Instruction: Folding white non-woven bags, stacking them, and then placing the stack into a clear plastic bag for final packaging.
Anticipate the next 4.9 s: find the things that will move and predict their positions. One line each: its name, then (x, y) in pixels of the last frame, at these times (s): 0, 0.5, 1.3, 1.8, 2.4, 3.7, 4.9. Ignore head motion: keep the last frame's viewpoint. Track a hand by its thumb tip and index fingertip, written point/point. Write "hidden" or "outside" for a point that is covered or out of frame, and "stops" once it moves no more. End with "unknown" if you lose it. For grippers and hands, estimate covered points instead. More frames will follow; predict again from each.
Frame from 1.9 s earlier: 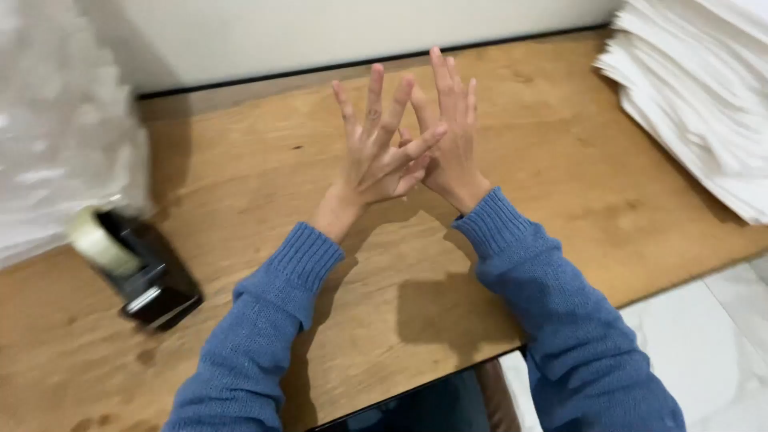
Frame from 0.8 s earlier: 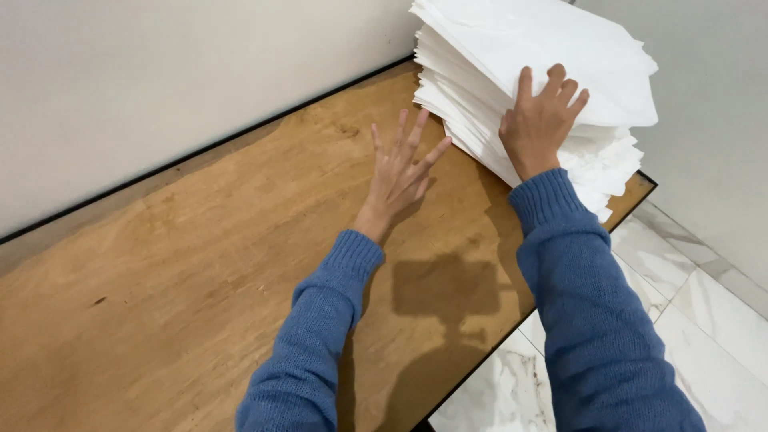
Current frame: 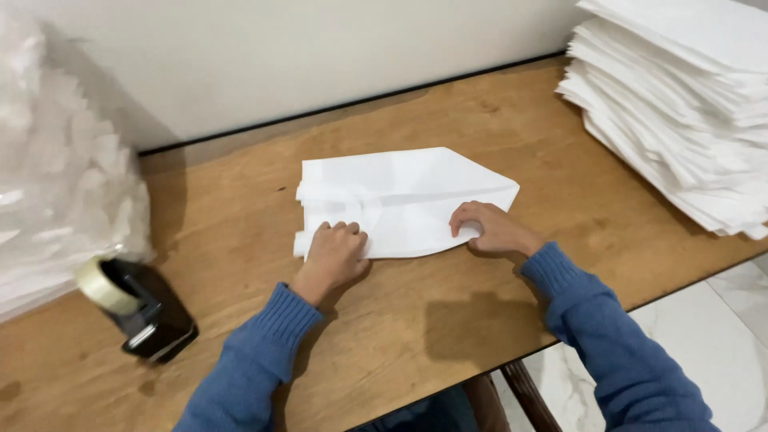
white non-woven bag: (402, 202) (361, 239) (348, 238) (348, 238) (348, 238) (348, 238) hidden
small pile of white bags: hidden hidden hidden (732, 26) (713, 49) (560, 158) (564, 162)
left hand: (369, 260)/(360, 245) (370, 261)/(354, 235) (430, 164)/(422, 128) (678, 140)/(669, 112) (682, 159)/(683, 129) (560, 181)/(504, 188) (247, 214)/(239, 214)
right hand: (472, 244)/(456, 236) (353, 224)/(351, 203) (422, 194)/(416, 168) (731, 128)/(757, 48) (753, 109)/(737, 73) (556, 243)/(551, 201) (384, 279)/(354, 272)

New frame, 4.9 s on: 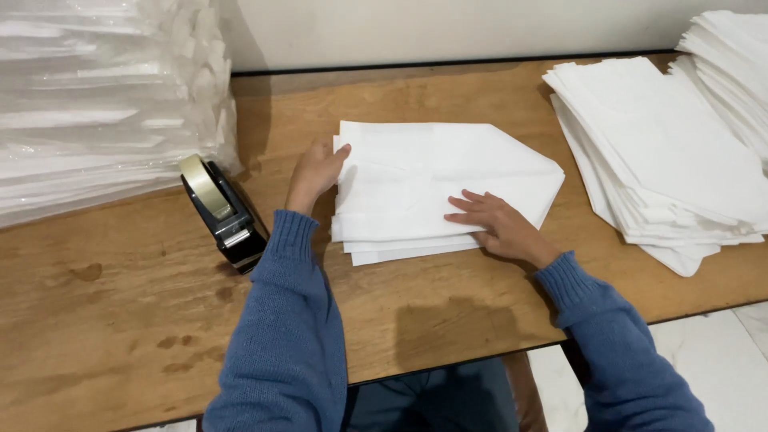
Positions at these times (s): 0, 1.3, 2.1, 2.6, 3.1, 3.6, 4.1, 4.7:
white non-woven bag: (444, 180) (416, 168) (423, 160) (430, 161) (430, 161) hidden hidden hidden
white non-woven bag: (660, 138) (660, 138) (660, 138) (660, 138) (648, 177) (444, 129) (421, 162) (421, 162)
left hand: (348, 143)/(330, 146) (312, 142)/(299, 126) (392, 124)/(372, 102) (580, 161)/(589, 138) (548, 148)/(601, 106) (403, 155)/(414, 147) (394, 229)/(397, 182) (397, 225)/(404, 171)
right hand: (475, 232)/(446, 219) (529, 160)/(526, 147) (526, 157)/(533, 145) (605, 159)/(651, 128) (625, 198)/(620, 154) (497, 178)/(459, 165) (450, 214)/(431, 196) (443, 219)/(438, 183)

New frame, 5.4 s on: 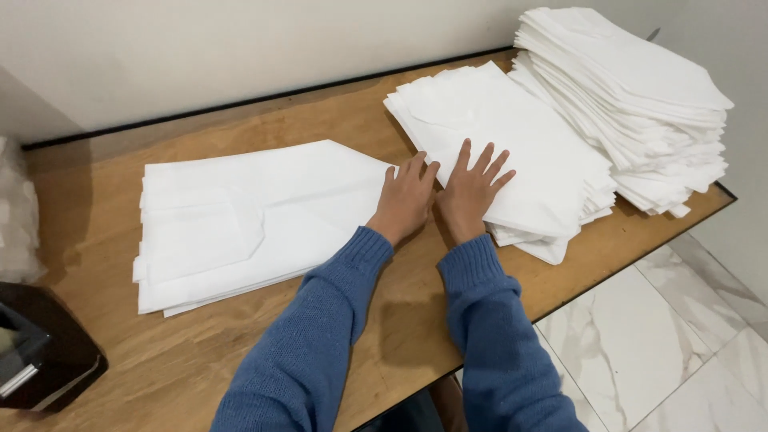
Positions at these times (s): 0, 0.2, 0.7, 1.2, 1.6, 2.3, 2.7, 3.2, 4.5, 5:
white non-woven bag: (498, 144) (494, 147) (265, 150) (257, 215) (263, 213) (262, 221) (262, 221) hidden hidden hidden
white non-woven bag: hidden hidden (502, 142) (502, 142) (502, 142) (502, 142) (495, 149) (247, 195) (258, 218) (258, 218)
white non-woven bag: hidden hidden hidden hidden hidden hidden hidden (488, 150) (504, 147) (472, 101)
left hand: (425, 198)/(437, 166) (404, 184)/(414, 146) (180, 174)/(204, 165) (232, 291)/(230, 233) (266, 281)/(275, 253) (404, 252)/(410, 221) (380, 237)/(385, 205) (89, 156)/(80, 141) (411, 255)/(412, 228) (343, 231)/(338, 190)
right hand: (449, 187)/(470, 144) (461, 179)/(465, 148) (359, 211)/(324, 193) (311, 273)/(295, 247) (307, 275)/(295, 248) (452, 190)/(465, 148) (452, 188)/(452, 155) (350, 228)/(315, 220) (458, 187)/(474, 166) (501, 141)/(498, 119)

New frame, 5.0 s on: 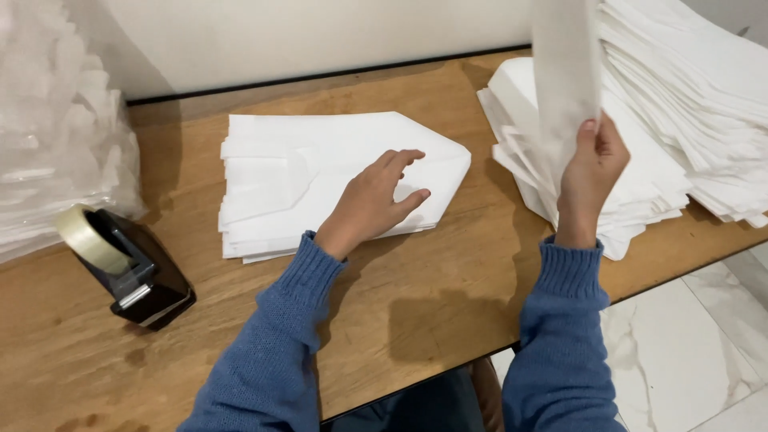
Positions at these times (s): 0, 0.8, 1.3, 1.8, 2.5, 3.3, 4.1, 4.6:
white non-woven bag: (566, 78) (339, 167) (336, 171) (332, 173) (332, 173) hidden hidden hidden
white non-woven bag: hidden (566, 134) (566, 134) (591, 131) (575, 69) (354, 162) (343, 176) (343, 176)
white non-woven bag: hidden hidden hidden hidden hidden (569, 133) (588, 144) (589, 75)
left hand: (424, 196)/(420, 158) (232, 141)/(226, 116) (303, 208)/(295, 173) (496, 228)/(501, 198) (488, 187)/(400, 93) (321, 168)/(301, 141) (493, 244)/(494, 213) (445, 175)/(424, 135)
right hand: (588, 122)/(588, 100) (329, 210)/(330, 210) (343, 215)/(333, 193) (526, 191)/(560, 158) (577, 124)/(625, 87) (320, 216)/(320, 222) (540, 212)/(548, 183) (649, 117)/(678, 89)

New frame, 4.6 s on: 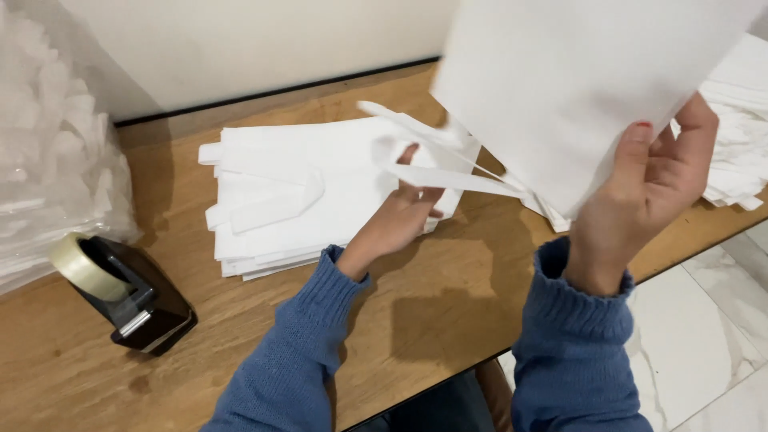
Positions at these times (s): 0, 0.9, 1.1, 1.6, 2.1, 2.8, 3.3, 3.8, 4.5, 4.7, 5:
white non-woven bag: (582, 84) (334, 170) (334, 171) (328, 184) (328, 184) hidden hidden hidden hidden hidden hidden
white non-woven bag: hidden (565, 131) (565, 131) (571, 141) (552, 123) (268, 191) (266, 219) (327, 182) (349, 170) (353, 165) (353, 165)
white non-woven bag: hidden hidden hidden hidden hidden (560, 144) (560, 144) (560, 144) (560, 144) (573, 141) (571, 118)
left hand: (440, 183)/(416, 142) (339, 184)/(321, 156) (345, 194)/(330, 162) (448, 257)/(447, 224) (413, 165)/(401, 145) (322, 181)/(312, 207) (271, 147)/(274, 144) (237, 150)/(229, 148) (370, 190)/(367, 170) (445, 237)/(447, 221) (456, 211)/(449, 201)
right hand: (642, 117)/(670, 88) (316, 256)/(305, 252) (383, 221)/(372, 199) (546, 212)/(546, 188) (638, 164)/(654, 119) (312, 289)/(329, 226) (316, 276)/(319, 282) (335, 262)/(331, 259) (462, 171)/(470, 138) (518, 214)/(519, 177) (599, 134)/(616, 168)

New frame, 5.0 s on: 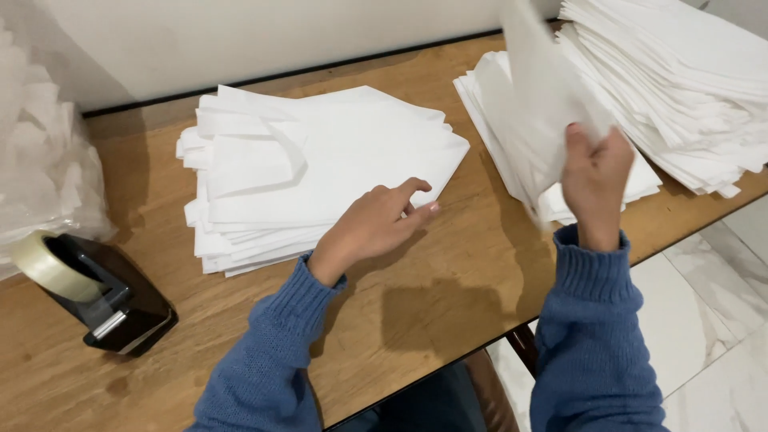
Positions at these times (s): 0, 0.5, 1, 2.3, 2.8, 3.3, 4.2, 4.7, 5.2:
white non-woven bag: (552, 108) (333, 147) (252, 164) (307, 163) (307, 157) (295, 130) (306, 139) (308, 138) (311, 133)
stack of folded white bags: hidden hidden hidden (315, 172) (317, 167) (293, 111) (306, 112) (309, 114) (318, 133)
left hand: (436, 204)/(430, 194) (260, 111)/(201, 74) (247, 155)/(248, 137) (233, 163)/(175, 163) (213, 164)/(192, 149) (208, 168)/(186, 120) (224, 172)/(175, 121) (214, 155)/(180, 126) (194, 165)/(174, 121)
right hand: (580, 123)/(596, 158) (321, 181)/(282, 193) (306, 182)/(282, 151) (399, 142)/(430, 118) (414, 144)/(426, 122) (452, 112)/(506, 40) (437, 142)/(442, 97) (442, 132)/(455, 78) (463, 123)/(461, 85)

